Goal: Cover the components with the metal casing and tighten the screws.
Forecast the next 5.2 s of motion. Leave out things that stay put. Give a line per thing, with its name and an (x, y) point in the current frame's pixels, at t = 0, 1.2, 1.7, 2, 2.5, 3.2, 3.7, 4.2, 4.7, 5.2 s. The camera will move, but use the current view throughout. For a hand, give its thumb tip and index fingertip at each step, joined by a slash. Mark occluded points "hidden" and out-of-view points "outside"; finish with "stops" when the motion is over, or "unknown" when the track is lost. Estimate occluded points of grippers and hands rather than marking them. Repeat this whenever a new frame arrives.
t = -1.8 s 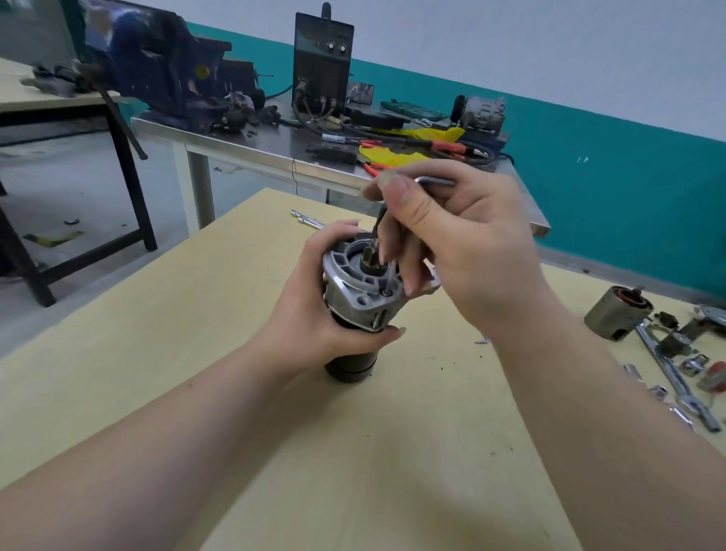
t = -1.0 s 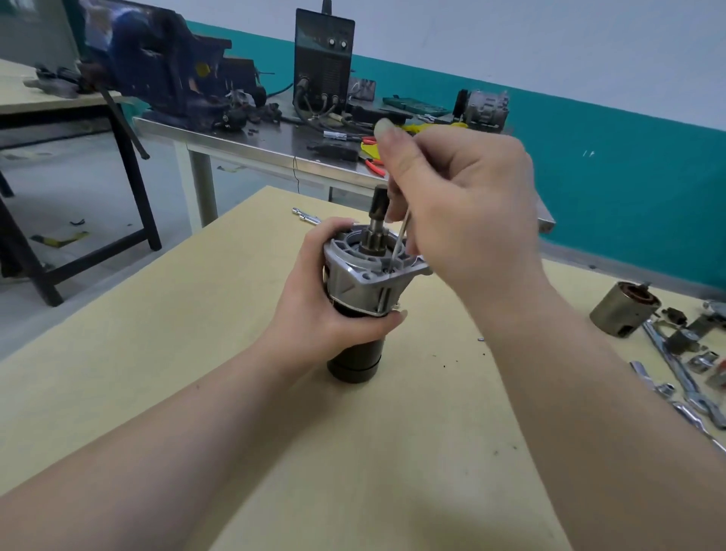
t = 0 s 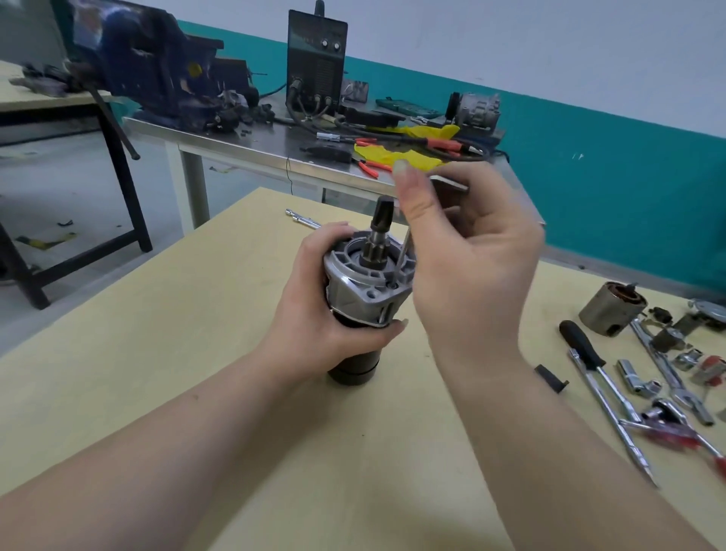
starter motor: (364, 307) (372, 310) (372, 312) (370, 314) (369, 313) (375, 315) (380, 317) (377, 317) (372, 316) (379, 318)
large hex key: (407, 244) (411, 246) (422, 235) (416, 247) (419, 204) (413, 242) (429, 257) (423, 254) (427, 253) (430, 252)
left hand: (395, 325)/(352, 234) (401, 333)/(361, 233) (399, 334)/(363, 236) (400, 330)/(365, 232) (399, 328)/(365, 233) (404, 331)/(369, 234) (408, 337)/(371, 239) (405, 335)/(363, 241) (405, 331)/(364, 234) (408, 336)/(368, 241)
right hand: (405, 179)/(409, 203) (400, 144)/(450, 185) (419, 152)/(420, 205) (415, 183)/(424, 208) (408, 210)/(423, 148) (388, 165)/(440, 214) (431, 152)/(417, 164) (426, 191)/(458, 239) (406, 195)/(397, 155) (401, 146)/(459, 213)

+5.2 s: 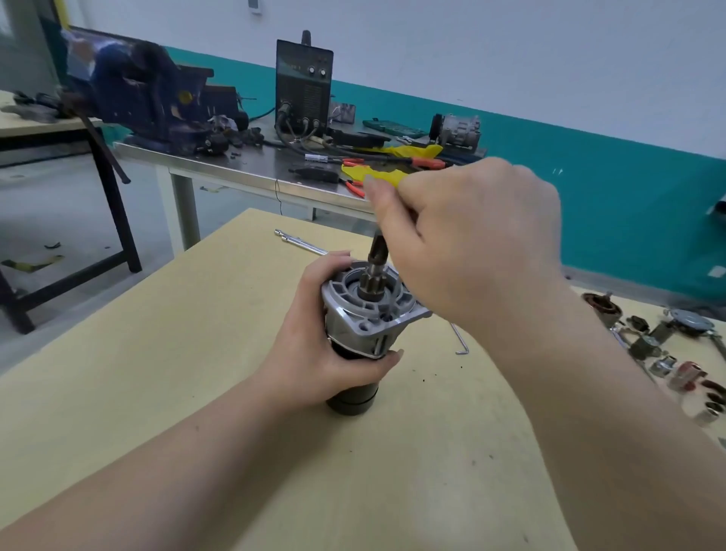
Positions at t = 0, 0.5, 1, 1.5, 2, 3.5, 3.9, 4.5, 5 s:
starter motor: (363, 335) (365, 339) (360, 340) (368, 348) (371, 350) (373, 343) stops
large hex key: (404, 273) (406, 272) (407, 279) (407, 286) (407, 294) (414, 278) (408, 283) (410, 284) (448, 232)
left hand: (392, 351)/(351, 261) (393, 356)/(352, 262) (388, 343)/(356, 264) (397, 356)/(362, 263) (399, 357)/(367, 257) (402, 352)/(357, 264) (398, 348)/(360, 259) (396, 349)/(360, 261) (409, 351)/(355, 270)
right hand: (374, 178)/(431, 237) (407, 216)/(394, 250) (403, 241)/(401, 181) (359, 219)/(350, 171) (406, 258)/(383, 256) (402, 230)/(396, 235) (403, 233)/(408, 235) (422, 215)/(397, 236) (428, 210)/(416, 229)

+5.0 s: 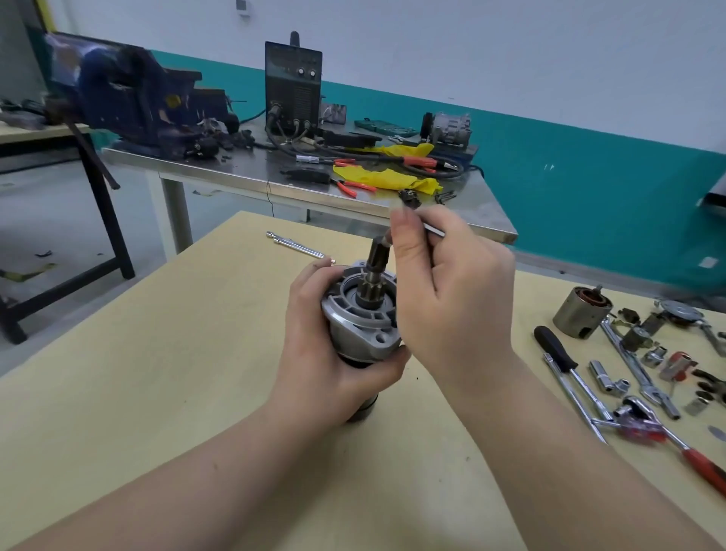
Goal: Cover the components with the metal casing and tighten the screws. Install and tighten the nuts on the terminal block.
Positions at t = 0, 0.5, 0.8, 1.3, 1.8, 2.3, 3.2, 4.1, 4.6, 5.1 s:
starter motor: (364, 343) (369, 343) (370, 340) (380, 345) (366, 343) (346, 333) (336, 284) stops
large hex key: (432, 229) (440, 232) (435, 231) (479, 237) (470, 271) (448, 422) (420, 386) stops
left hand: (400, 349)/(344, 270) (408, 346)/(348, 273) (408, 347)/(347, 273) (416, 358)/(368, 272) (398, 358)/(349, 269) (374, 328)/(324, 264) (305, 287)/(293, 272) (360, 255)/(318, 230) (337, 261)/(310, 231) (362, 269)/(328, 227)
right hand: (412, 208)/(402, 227) (412, 214)/(403, 242) (404, 216)/(391, 220) (455, 210)/(429, 197) (493, 180)/(445, 177) (415, 351)/(412, 344) (298, 262)/(339, 231) (358, 266)/(365, 238) (378, 253)/(376, 250) (388, 274)/(380, 268)

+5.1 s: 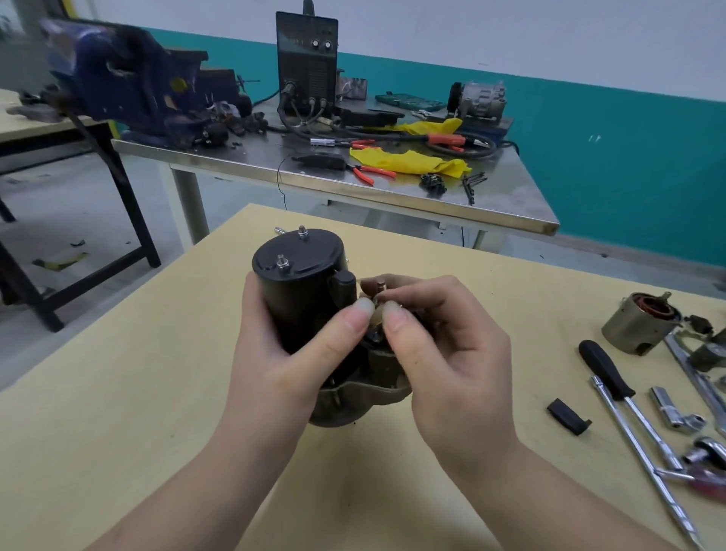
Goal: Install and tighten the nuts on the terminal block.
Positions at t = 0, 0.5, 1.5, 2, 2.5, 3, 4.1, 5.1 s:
starter motor: (329, 329) (343, 322) (332, 323) (314, 319) (272, 312) (268, 317) (313, 333) (318, 337)
small terminal nut: hidden hidden hidden hidden (382, 336) hidden (349, 319) hidden
left hand: (359, 310)/(317, 251) (389, 298)/(327, 251) (366, 314)/(326, 254) (351, 310)/(298, 252) (292, 284)/(258, 252) (280, 280)/(256, 254) (305, 297)/(298, 242) (323, 300)/(292, 249)
right hand: (395, 312)/(384, 303) (418, 320)/(401, 311) (413, 319)/(392, 278) (382, 325)/(363, 290) (402, 246)/(388, 245) (377, 306)/(377, 304) (376, 322)/(355, 311) (343, 303)/(355, 303)

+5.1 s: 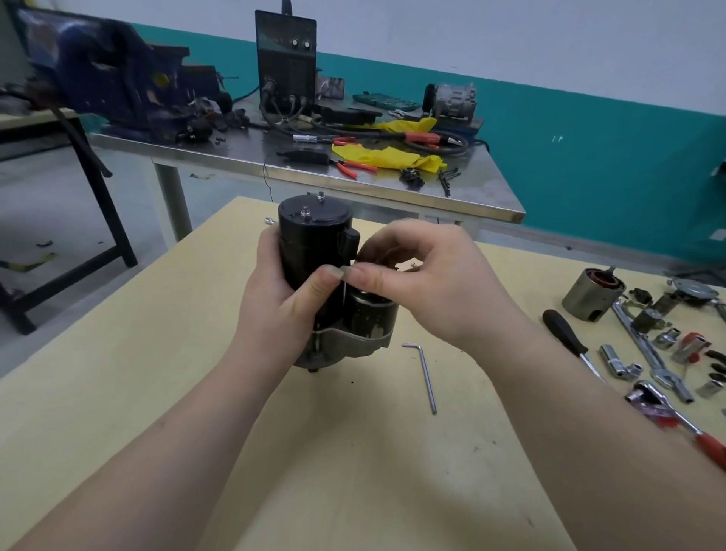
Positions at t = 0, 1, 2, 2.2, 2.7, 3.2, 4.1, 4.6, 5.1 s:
starter motor: (329, 290) (342, 294) (426, 287) (432, 289) (425, 290) (418, 290) (426, 302) (438, 310) (440, 314)
small terminal nut: hidden (369, 270) (471, 265) (471, 264) (459, 261) (452, 259) (459, 293) (466, 321) (471, 332)
black-handled socket driver: (576, 347) (576, 347) (576, 347) (576, 347) (576, 347) (576, 347) (482, 290) (440, 274) (376, 251)
left hand: (336, 254)/(302, 219) (301, 252)/(305, 247) (407, 250)/(387, 241) (412, 244)/(395, 240) (399, 242)/(386, 244) (391, 245)/(380, 246) (445, 274)/(408, 248) (456, 306)/(424, 240) (457, 309)/(425, 267)
right hand: (349, 261)/(357, 263) (390, 271)/(378, 253) (479, 269)/(486, 251) (472, 272)/(478, 261) (640, 368)/(640, 369) (643, 327)/(638, 335) (493, 312)/(485, 326) (437, 272)/(427, 287) (517, 288)/(522, 314)

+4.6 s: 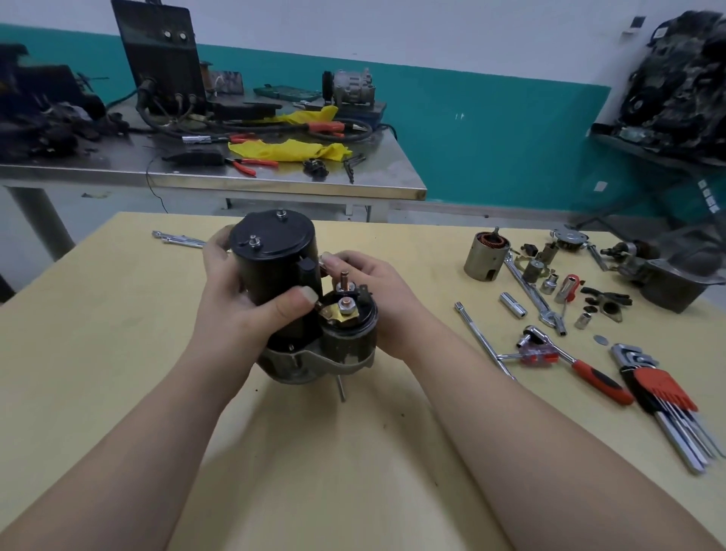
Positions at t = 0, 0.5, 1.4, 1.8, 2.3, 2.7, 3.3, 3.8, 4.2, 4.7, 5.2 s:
starter motor: (306, 301) (308, 304) (330, 320) (326, 317) (303, 301) (290, 299) (288, 295) (282, 286) (282, 287) (283, 288) (294, 290)
small terminal nut: (346, 306) (354, 316) (381, 355) (376, 351) (350, 313) hidden hidden hidden hidden hidden hidden
short chrome socket: hidden hidden hidden hidden hidden (331, 294) (335, 285) (333, 274) (328, 261) (312, 264) (325, 274)
black-handled socket driver: (320, 264) (227, 251) (252, 261) (247, 260) (208, 255) (191, 254) (183, 249) (269, 183) (393, 132) (344, 139) (319, 147)
left hand: (312, 294)/(289, 231) (312, 297)/(294, 258) (360, 365)/(328, 276) (354, 355)/(327, 277) (314, 304)/(292, 256) (305, 290)/(281, 247) (293, 272)/(276, 236) (298, 269)/(276, 215) (284, 246)/(272, 222) (286, 245)/(275, 224) (304, 255)/(287, 227)
right hand: (322, 260)/(316, 277) (407, 263)/(418, 287) (478, 311)/(472, 300) (480, 318)/(478, 306) (387, 285)/(388, 251) (336, 303)/(333, 271) (307, 203)/(298, 205) (271, 216)/(268, 227) (374, 139)/(437, 48) (319, 154)/(388, 36) (301, 158)/(326, 48)

